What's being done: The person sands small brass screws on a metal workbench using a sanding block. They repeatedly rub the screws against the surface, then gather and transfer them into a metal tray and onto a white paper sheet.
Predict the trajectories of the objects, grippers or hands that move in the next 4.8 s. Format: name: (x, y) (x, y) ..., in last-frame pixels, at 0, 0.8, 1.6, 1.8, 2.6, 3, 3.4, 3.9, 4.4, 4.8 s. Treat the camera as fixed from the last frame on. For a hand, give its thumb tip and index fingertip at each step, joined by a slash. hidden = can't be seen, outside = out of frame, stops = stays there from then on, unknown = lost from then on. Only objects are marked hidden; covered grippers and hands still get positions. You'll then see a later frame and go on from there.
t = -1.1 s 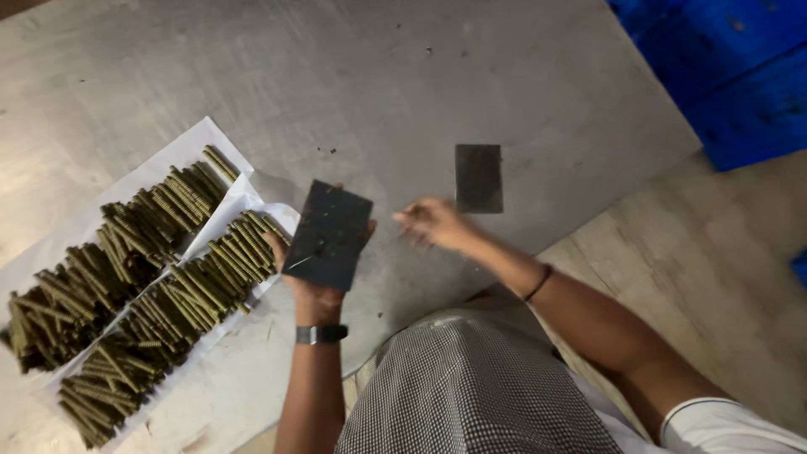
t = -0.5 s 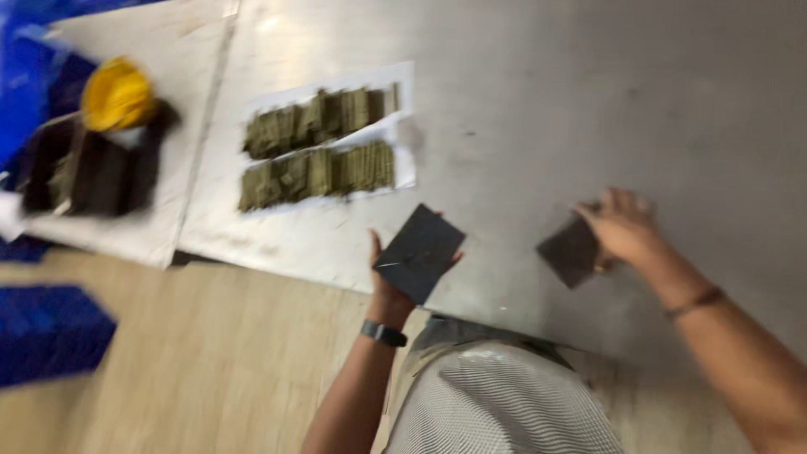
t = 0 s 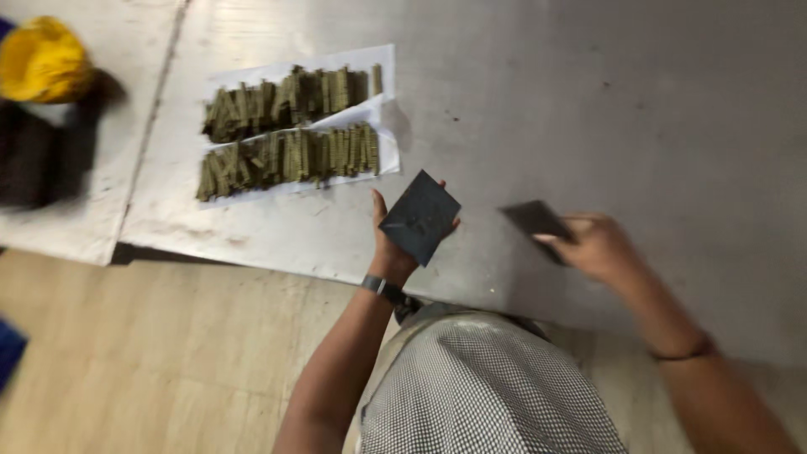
dark metal scraper plate: (420, 217) (451, 230) (478, 187) (482, 217) hidden hidden (399, 209) (424, 202) (455, 211) (446, 205)
silver metal scraper plate: (540, 230) (542, 192) (486, 156) (497, 169) (371, 248) (377, 209) (680, 245) outside (467, 134) (614, 82)
left hand: (368, 191)/(430, 178) (428, 208)/(450, 214) (442, 151)/(505, 155) (462, 184)/(488, 175) (285, 393)/(291, 393) (259, 323)/(261, 312) (404, 233)/(399, 190) (442, 223)/(427, 188) (459, 234)/(452, 198) (458, 228)/(447, 194)
right hand: (540, 240)/(554, 233) (543, 205)/(553, 199) (493, 206)/(478, 172) (517, 180)/(509, 161) (379, 275)/(362, 256) (395, 226)/(403, 220) (673, 269)/(679, 265) outside (457, 154)/(455, 142) (626, 105)/(623, 97)

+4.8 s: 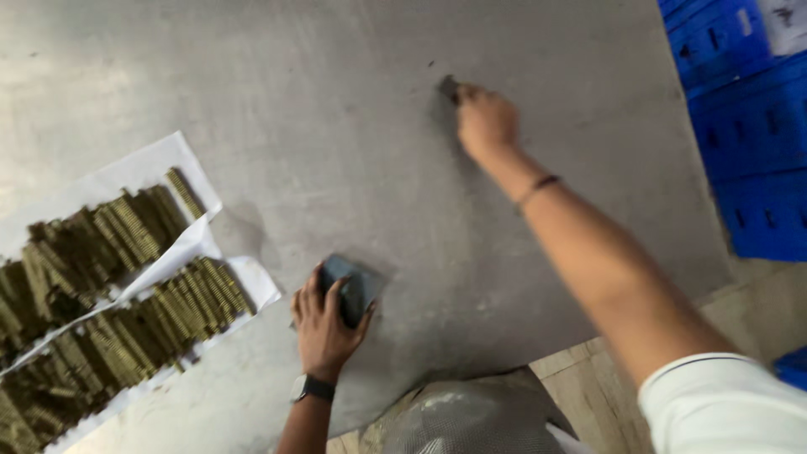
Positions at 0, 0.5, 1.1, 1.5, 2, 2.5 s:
dark metal scraper plate: (347, 289) (339, 291) outside outside outside outside
silver metal scraper plate: (451, 91) (423, 58) (339, 303) (280, 390) (159, 445) outside
left hand: (372, 306)/(342, 277) (365, 307)/(335, 281) outside outside/(257, 427) outside outside
right hand: (468, 104)/(461, 94) (426, 73)/(424, 78) (355, 303)/(349, 314) (293, 397)/(284, 406) (167, 446)/outside outside

